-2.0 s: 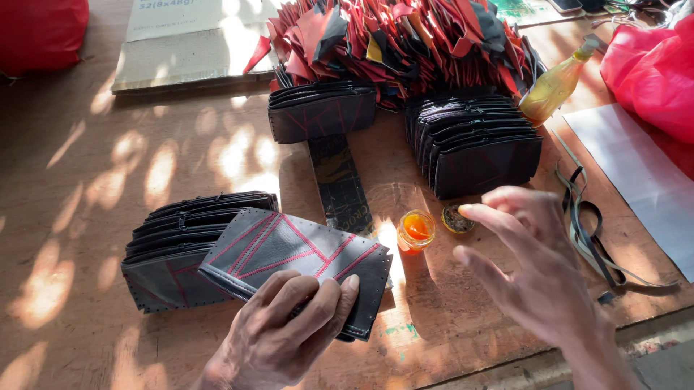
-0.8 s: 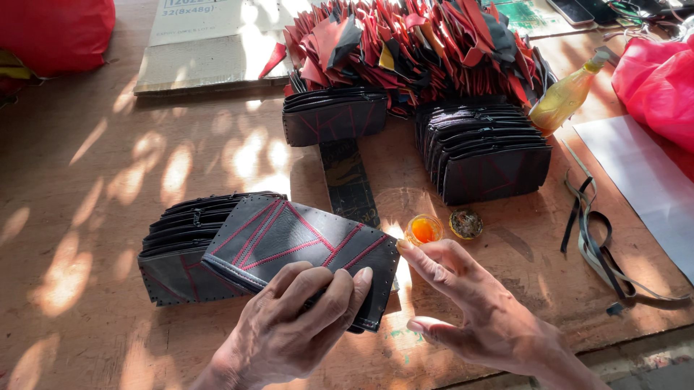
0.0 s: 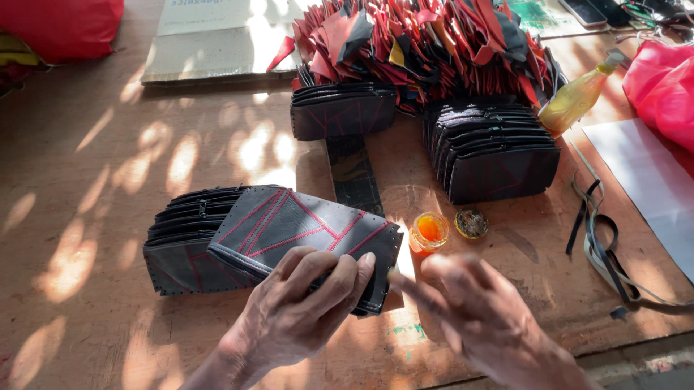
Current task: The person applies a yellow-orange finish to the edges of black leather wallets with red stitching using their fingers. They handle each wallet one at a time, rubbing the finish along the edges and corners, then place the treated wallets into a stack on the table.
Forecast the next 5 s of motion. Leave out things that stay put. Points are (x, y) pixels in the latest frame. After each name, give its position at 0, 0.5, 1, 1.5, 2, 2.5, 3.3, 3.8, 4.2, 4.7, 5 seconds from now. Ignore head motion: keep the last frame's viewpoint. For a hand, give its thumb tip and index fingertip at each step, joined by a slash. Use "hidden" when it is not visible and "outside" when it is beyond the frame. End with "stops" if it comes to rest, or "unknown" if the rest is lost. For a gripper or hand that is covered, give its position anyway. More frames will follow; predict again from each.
black leather wallet with red stitching: (306, 249) (304, 241) (307, 241) (317, 248) (337, 307) (351, 312) (351, 314) (345, 305) (347, 291) (338, 300) (333, 296)
left hand: (350, 303)/(367, 254) (356, 296)/(371, 248) (357, 292)/(372, 244) (325, 275)/(318, 247) (326, 277)/(345, 263) (347, 312)/(361, 277) (344, 317)/(365, 280) (338, 306)/(356, 278) (343, 281)/(358, 266) (333, 294)/(350, 268) (326, 286)/(341, 260)
right hand: (434, 301)/(396, 269) (425, 320)/(398, 293) (419, 327)/(397, 295) (439, 288)/(422, 233) (435, 271)/(424, 229) (486, 242)/(509, 194) (432, 361)/(429, 295) (391, 327)/(391, 248) (381, 322)/(367, 273) (398, 271)/(400, 196) (372, 371)/(340, 317)

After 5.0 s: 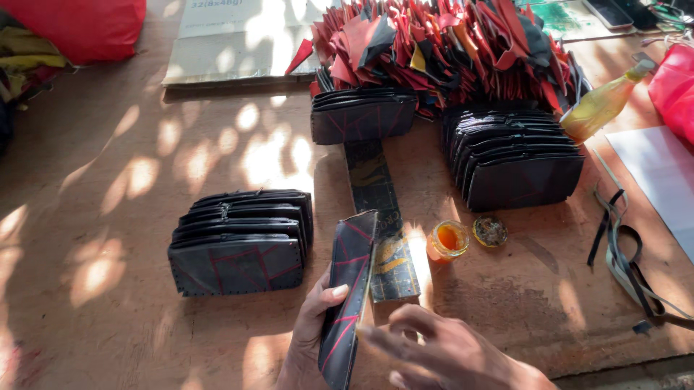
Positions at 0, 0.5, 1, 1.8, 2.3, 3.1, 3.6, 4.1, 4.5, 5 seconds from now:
black leather wallet with red stitching: (348, 300) (342, 296) (340, 291) (368, 270) (365, 265) (368, 283) (361, 304) (362, 311) (361, 311) (361, 305)
left hand: (342, 289)/(356, 263) (336, 301)/(353, 268) (337, 292)/(347, 264) (367, 287)/(375, 252) (363, 282)/(369, 248) (364, 300)/(372, 261) (356, 337)/(353, 257) (354, 350)/(342, 261) (355, 348)/(343, 260) (356, 346)/(349, 260)
right hand: (387, 377)/(357, 323) (449, 280)/(442, 238) (475, 296)/(464, 261) (412, 366)/(397, 290) (418, 345)/(399, 315) (433, 334)/(396, 306) (451, 296)/(439, 251) (464, 283)/(438, 256) (464, 276)/(440, 250) (463, 288)/(436, 263)

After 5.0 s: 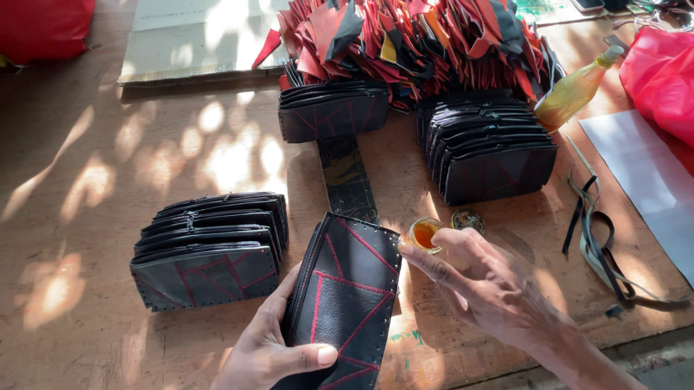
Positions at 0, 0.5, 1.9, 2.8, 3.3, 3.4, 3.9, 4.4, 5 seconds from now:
black leather wallet with red stitching: (340, 309) (336, 307) (336, 281) (331, 263) (330, 253) (326, 252) (331, 255) (301, 255) (311, 325)
left hand: (336, 353)/(328, 262) (332, 347)/(321, 257) (336, 309)/(320, 224) (336, 290)/(317, 211) (334, 281)/(312, 205) (332, 278)/(309, 205) (336, 282)/(313, 203) (278, 262)/(285, 221) (318, 329)/(310, 315)
right hand: (443, 283)/(414, 262) (449, 314)/(404, 306) (435, 339)/(389, 313) (439, 321)/(389, 309) (433, 318)/(385, 295) (429, 319)/(381, 310) (420, 319)/(388, 282) (450, 293)/(442, 246) (442, 273)/(433, 235)

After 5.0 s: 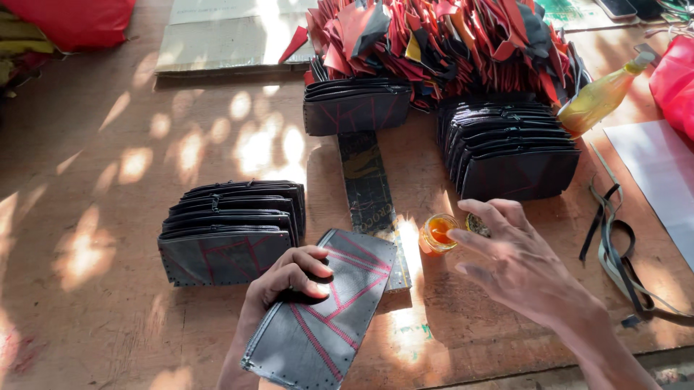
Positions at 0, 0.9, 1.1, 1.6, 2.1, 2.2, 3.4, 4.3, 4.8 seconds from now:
black leather wallet with red stitching: (322, 311) (329, 312) (327, 309) (328, 307) (325, 298) (329, 298) (322, 295) (327, 297) (330, 294)
left hand: (328, 315)/(321, 301) (328, 346)/(318, 333) (323, 343)/(317, 332) (327, 343)/(320, 329) (324, 323)/(316, 314) (328, 325)/(317, 316) (327, 317)/(319, 301) (335, 321)/(323, 309) (338, 325)/(324, 313)
right hand: (453, 272)/(446, 235) (430, 342)/(411, 250) (434, 353)/(412, 274) (433, 339)/(409, 248) (419, 381)/(393, 314) (414, 342)/(409, 261) (448, 283)/(448, 240) (447, 313)/(463, 241) (410, 357)/(396, 254)

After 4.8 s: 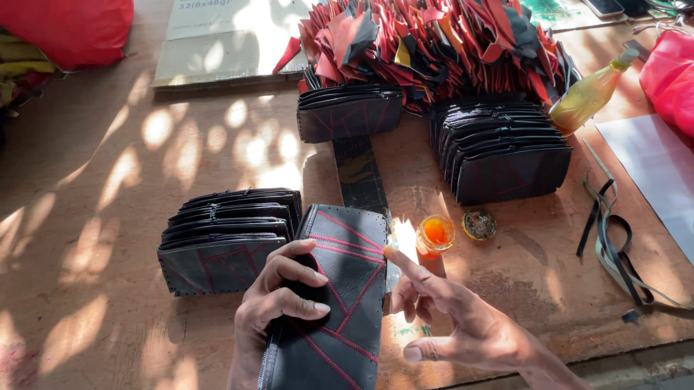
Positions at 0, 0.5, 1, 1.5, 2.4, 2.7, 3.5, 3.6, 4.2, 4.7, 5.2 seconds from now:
black leather wallet with red stitching: (329, 299) (322, 289) (325, 276) (326, 263) (325, 256) (286, 230) (328, 263) (329, 264) (351, 262) (345, 264) (345, 263)
left hand: (337, 330)/(322, 317) (335, 311)/(322, 294) (334, 296)/(325, 280) (338, 290)/(327, 269) (340, 288)/(325, 263) (266, 255)/(276, 248) (347, 296)/(334, 256) (344, 296)/(332, 256) (345, 282)/(355, 268) (342, 284)/(355, 263) (340, 283)/(345, 267)
right hand: (411, 359)/(394, 256) outside/(371, 304) (399, 360)/(383, 314) (400, 353)/(383, 327) (399, 352)/(379, 330) (452, 288)/(450, 241) (457, 275)/(458, 240) (466, 272)/(475, 233) (406, 317)/(405, 262) (445, 273)/(438, 234) (457, 276)/(460, 240)

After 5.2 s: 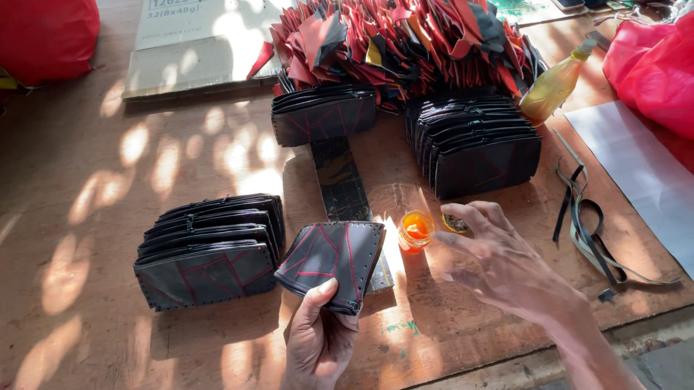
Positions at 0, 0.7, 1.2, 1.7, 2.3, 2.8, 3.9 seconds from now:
black leather wallet with red stitching: (331, 264) (335, 254) (339, 247) (343, 251) (338, 255) (310, 257) (293, 250)
left hand: (327, 285)/(331, 268) (333, 272)/(343, 260) (340, 263)/(349, 255) (342, 265)/(352, 254) (341, 275)/(350, 258) (333, 283)/(323, 249) (327, 284)/(315, 259)
right hand: (442, 270)/(443, 234) (384, 335)/(370, 260) (405, 304)/(378, 271) (409, 285)/(383, 253) (403, 281)/(395, 235) (417, 291)/(414, 243) (412, 321)/(389, 271)

